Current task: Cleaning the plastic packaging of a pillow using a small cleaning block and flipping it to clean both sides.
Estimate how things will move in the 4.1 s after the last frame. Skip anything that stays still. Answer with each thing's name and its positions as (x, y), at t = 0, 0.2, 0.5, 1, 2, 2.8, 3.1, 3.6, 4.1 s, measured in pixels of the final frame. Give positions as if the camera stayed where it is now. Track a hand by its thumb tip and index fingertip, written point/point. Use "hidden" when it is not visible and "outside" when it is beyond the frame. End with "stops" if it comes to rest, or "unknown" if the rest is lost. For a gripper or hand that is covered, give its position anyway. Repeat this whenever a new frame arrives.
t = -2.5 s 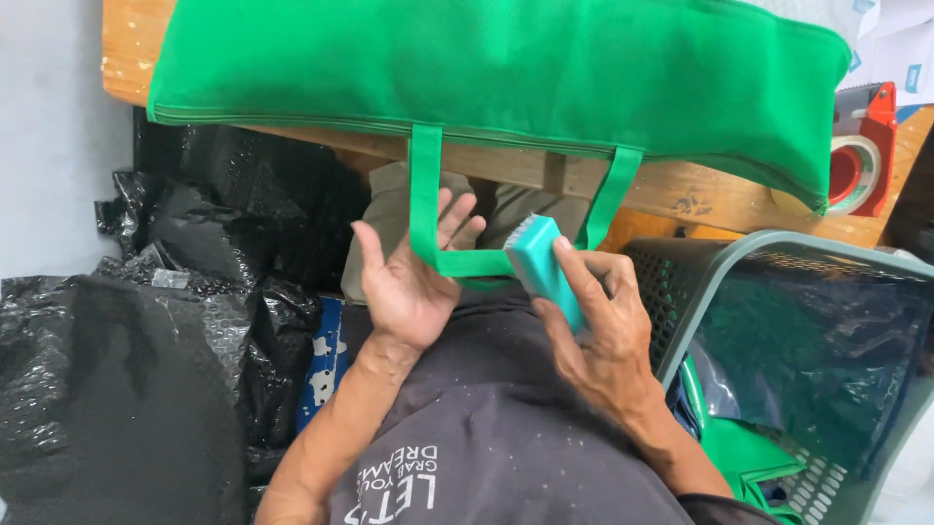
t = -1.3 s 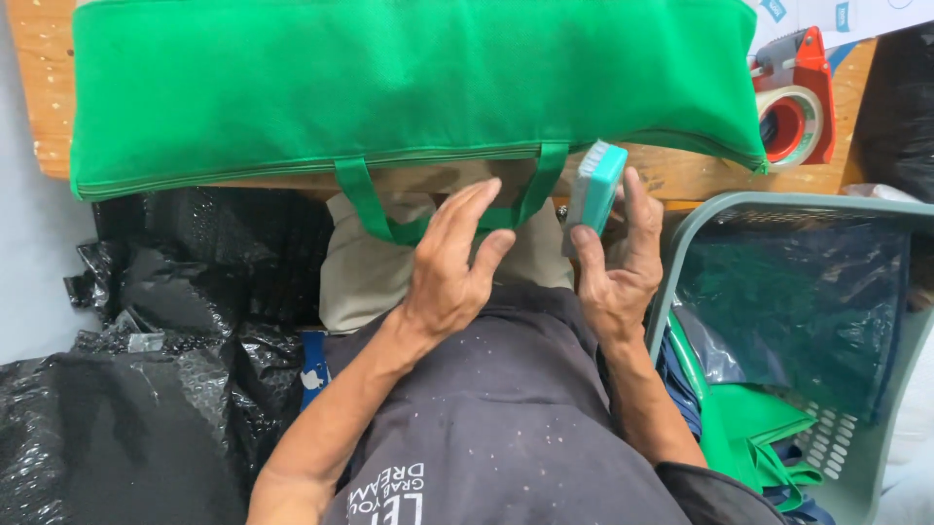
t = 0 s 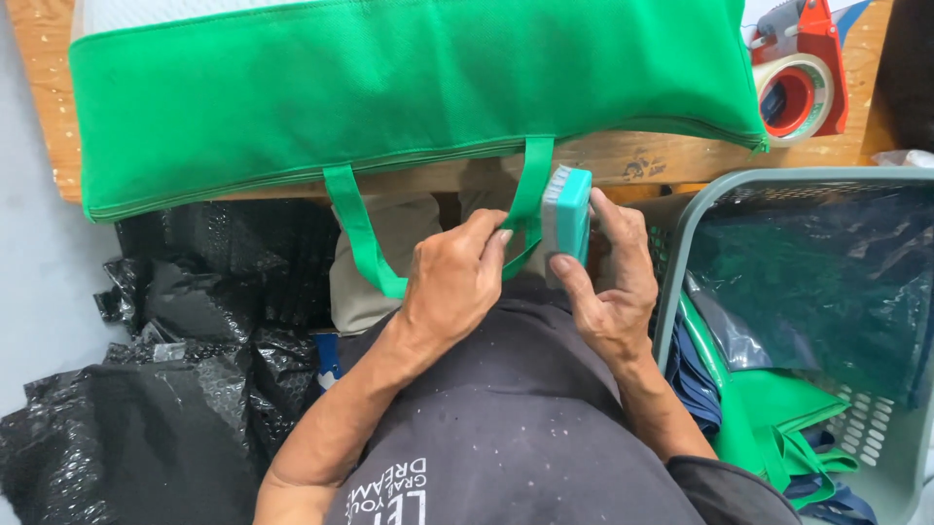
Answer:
teal cleaning block: (566, 222) (540, 225) (529, 296) (548, 210) (567, 216) (512, 147) (467, 193) (549, 109) (483, 147)
pillow in green and clear plastic bag: (416, 80) (420, 78) (414, 70) (406, 53) (410, 43) (399, 3) (395, 1) (399, 5) (401, 9)
left hand: (498, 235)/(506, 221) (516, 228)/(530, 223) (510, 179)/(521, 173) (515, 138)/(529, 129) (516, 144)/(528, 130) (490, 91)/(514, 84) (477, 47)/(509, 44) (520, 60)/(541, 59) (526, 39)/(533, 48)
right hand: (559, 255)/(606, 191) (544, 257)/(573, 199) (530, 325)/(552, 258) (554, 236)/(546, 178) (545, 251)/(581, 174) (502, 193)/(529, 96) (471, 220)/(482, 147) (519, 152)/(556, 47) (466, 170)/(511, 90)

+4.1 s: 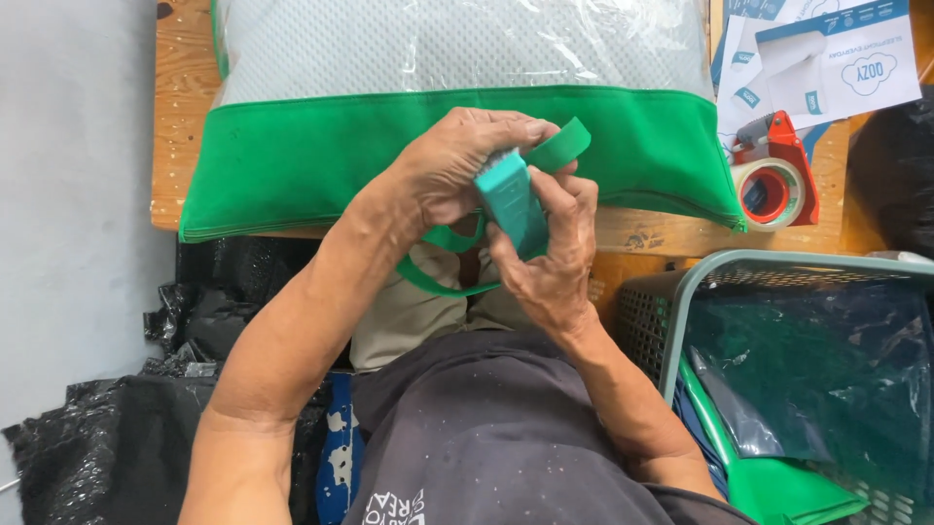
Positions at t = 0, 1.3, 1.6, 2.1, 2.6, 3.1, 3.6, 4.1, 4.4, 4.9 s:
teal cleaning block: (512, 203) hidden (457, 202) (456, 325) (578, 188) (557, 59) (565, 234) (481, 185) (550, 170) (513, 183)
pillow in green and clear plastic bag: (461, 105) (455, 93) (459, 95) (453, 109) (448, 91) (451, 87) (455, 87) (459, 76) stops
left hand: (549, 129)/(554, 135) (599, 50)/(592, 81) (595, 51)/(582, 76) (593, 73)/(556, 84) (570, 28)/(556, 20) (532, 38)/(538, 42) (540, 20)/(543, 17) (492, 106)/(479, 99) (516, 155)/(516, 118) (446, 88)/(559, 44)
right hand: (497, 220)/(537, 163) (421, 210)/(425, 183) (453, 240)/(458, 180) (466, 347)/(428, 295) (586, 210)/(599, 163) (578, 100)/(576, 16) (562, 246)/(585, 195) (484, 197)/(519, 129) (535, 192)/(569, 122) (514, 211)/(537, 148)

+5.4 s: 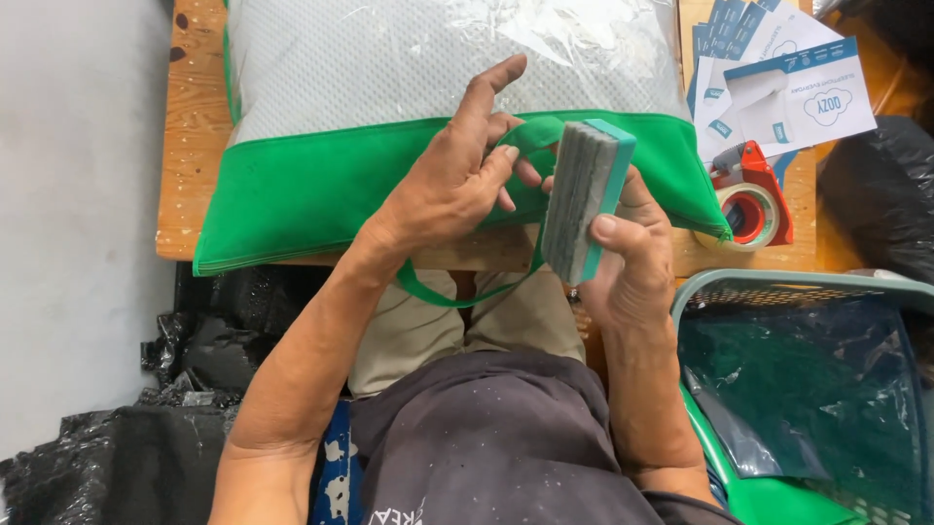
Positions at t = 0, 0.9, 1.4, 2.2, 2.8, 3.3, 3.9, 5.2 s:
teal cleaning block: (588, 201) (543, 167) (532, 153) (433, 166) (428, 167) (388, 236) (414, 334) (401, 288)
pillow in green and clear plastic bag: (460, 114) (458, 117) (459, 116) (461, 123) (440, 128) (446, 121) (448, 130) (441, 156)
left hand: (517, 152)/(529, 63) (494, 169)/(513, 139) (523, 81)/(533, 69) (519, 67)/(510, 57) (380, 249)/(359, 243) (410, 273)/(405, 250) (392, 258)/(392, 244) (362, 275)/(401, 237)
right hand: (597, 224)/(587, 155) (529, 186)/(573, 122) (524, 174)/(555, 119) (449, 200)/(428, 147) (454, 190)/(425, 134) (411, 258)/(377, 224) (437, 331)/(396, 309) (421, 311)/(403, 281)

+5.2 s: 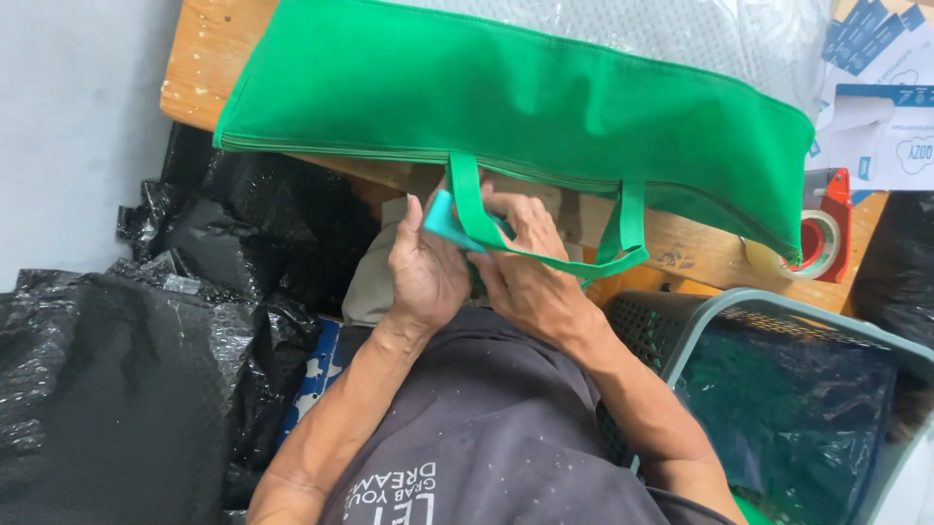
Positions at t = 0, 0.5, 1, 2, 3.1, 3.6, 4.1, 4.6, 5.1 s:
teal cleaning block: (458, 223) (471, 249) (455, 256) (498, 263) (520, 253) (572, 217) (555, 241) (713, 190) (651, 138)
pillow in green and clear plastic bag: (540, 79) (542, 68) (538, 76) (541, 75) (546, 76) (542, 84) (538, 84) (569, 45) (552, 30)
left hand: (412, 196)/(462, 163) (435, 219)/(479, 194) (406, 210)/(481, 194) (446, 211)/(476, 176) (494, 253)/(497, 208) (462, 251)/(488, 228) (465, 261)/(492, 241) (637, 65)/outside outside
right hand: (473, 254)/(464, 216) (476, 272)/(475, 213) (464, 278)/(462, 235) (492, 292)/(507, 227) (509, 279)/(533, 225) (578, 244)/(578, 207) (565, 261)/(568, 224) (688, 214)/(751, 195) (659, 156)/(637, 143)

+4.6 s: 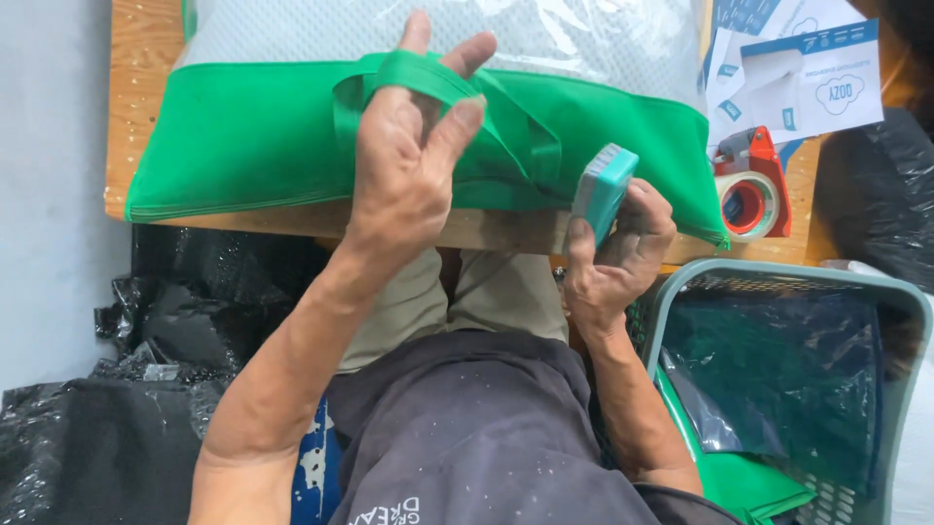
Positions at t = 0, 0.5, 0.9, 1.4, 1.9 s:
teal cleaning block: (601, 195) (531, 161) (482, 75) (494, 56) (495, 64)
pillow in green and clear plastic bag: (435, 96) (430, 77) (433, 76) (441, 79) (444, 79)
left hand: (476, 111)/(422, 21) (455, 3)/outside (453, 5)/(449, 25) (444, 47)/(445, 5) (437, 57)/(443, 30)
right hand: (587, 221)/(634, 193) (543, 176)/(521, 167) (506, 82)/(481, 73) (518, 77)/(488, 57) (521, 76)/(490, 58)

